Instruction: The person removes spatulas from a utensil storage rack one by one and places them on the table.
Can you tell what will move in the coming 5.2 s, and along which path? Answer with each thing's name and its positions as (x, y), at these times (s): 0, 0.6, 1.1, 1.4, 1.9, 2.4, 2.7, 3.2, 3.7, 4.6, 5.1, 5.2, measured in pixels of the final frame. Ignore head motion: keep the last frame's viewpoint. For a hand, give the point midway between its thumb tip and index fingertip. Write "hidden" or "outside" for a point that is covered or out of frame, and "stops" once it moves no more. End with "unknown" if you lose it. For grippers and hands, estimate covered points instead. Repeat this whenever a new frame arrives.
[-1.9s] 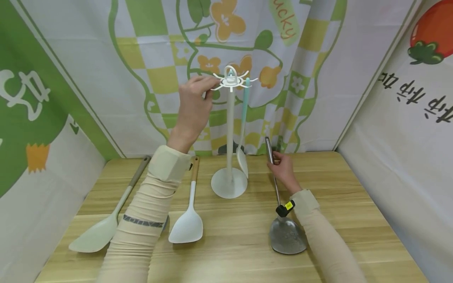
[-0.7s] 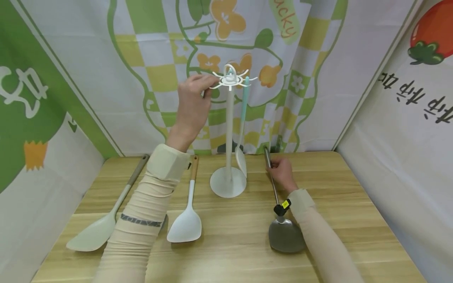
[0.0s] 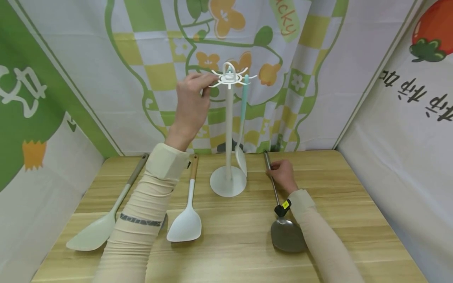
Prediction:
white spatula with teal handle: (241, 127) (241, 127) (241, 127) (241, 127) (241, 126) (240, 126) (241, 126) (246, 128) (254, 131) (271, 141) (287, 144) (289, 145)
right hand: (262, 167) (259, 159) (247, 134) (242, 123) (237, 114) (235, 110) (235, 110) (239, 110) (249, 112) (265, 120) (282, 123) (284, 123)

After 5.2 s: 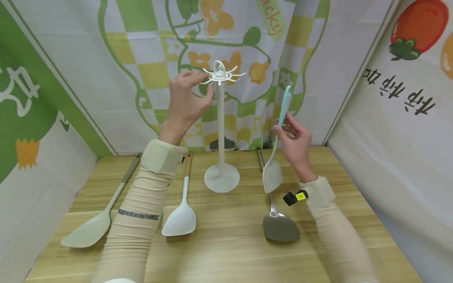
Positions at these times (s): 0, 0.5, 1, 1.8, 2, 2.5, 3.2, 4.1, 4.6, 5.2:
white spatula with teal handle: (277, 139) (284, 146) (289, 149) (296, 153) (296, 154) (299, 158) (304, 166) (303, 174) (298, 179) (295, 180)
dark gray spatula with teal handle: (227, 142) (225, 121) (231, 116) (234, 116) (234, 118) stops
right hand: (273, 119) (279, 124) (285, 128) (288, 132) (288, 133) (290, 136) (292, 142) (291, 149) (289, 155) (287, 159)

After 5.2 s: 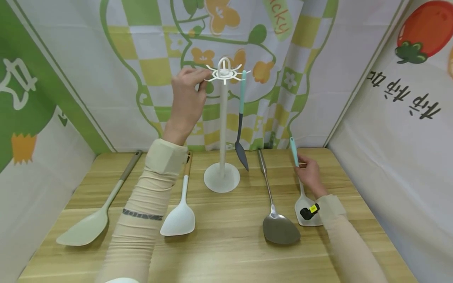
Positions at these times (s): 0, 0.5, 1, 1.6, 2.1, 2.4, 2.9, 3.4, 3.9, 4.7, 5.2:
white spatula with teal handle: (301, 183) (300, 184) (299, 185) (298, 185) (297, 184) (301, 206) stops
right hand: (288, 160) (287, 163) (285, 168) (285, 170) (284, 167) (276, 157) (247, 129) (233, 114) (234, 114) (238, 112) (241, 113)

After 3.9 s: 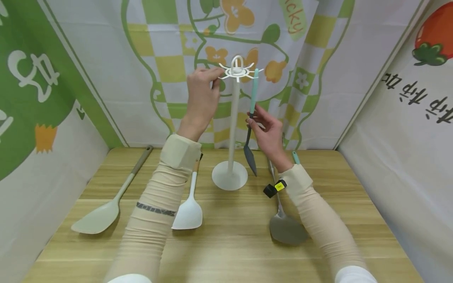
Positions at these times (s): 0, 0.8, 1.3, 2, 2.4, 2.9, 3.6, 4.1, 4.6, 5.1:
dark gray spatula with teal handle: (251, 122) (256, 122) (258, 122) (268, 125) (273, 126) (279, 129) (287, 137) (296, 140) (303, 142) (313, 147)
right hand: (245, 112) (249, 111) (252, 111) (262, 113) (266, 114) (271, 117) (278, 124) (287, 127) (295, 128) (304, 133)

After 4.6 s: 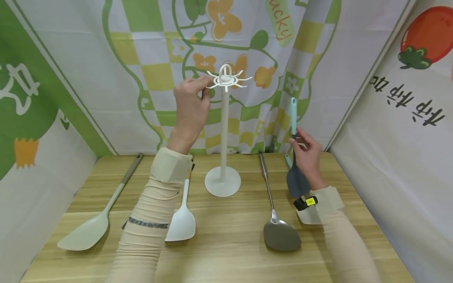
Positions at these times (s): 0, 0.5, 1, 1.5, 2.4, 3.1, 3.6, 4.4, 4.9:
dark gray spatula with teal handle: (294, 148) (304, 152) (315, 153) (324, 156) (336, 164) (337, 172) (337, 174) (333, 181) (332, 182)
right hand: (286, 133) (295, 137) (306, 137) (315, 140) (327, 148) (327, 156) (326, 158) (321, 165) (319, 166)

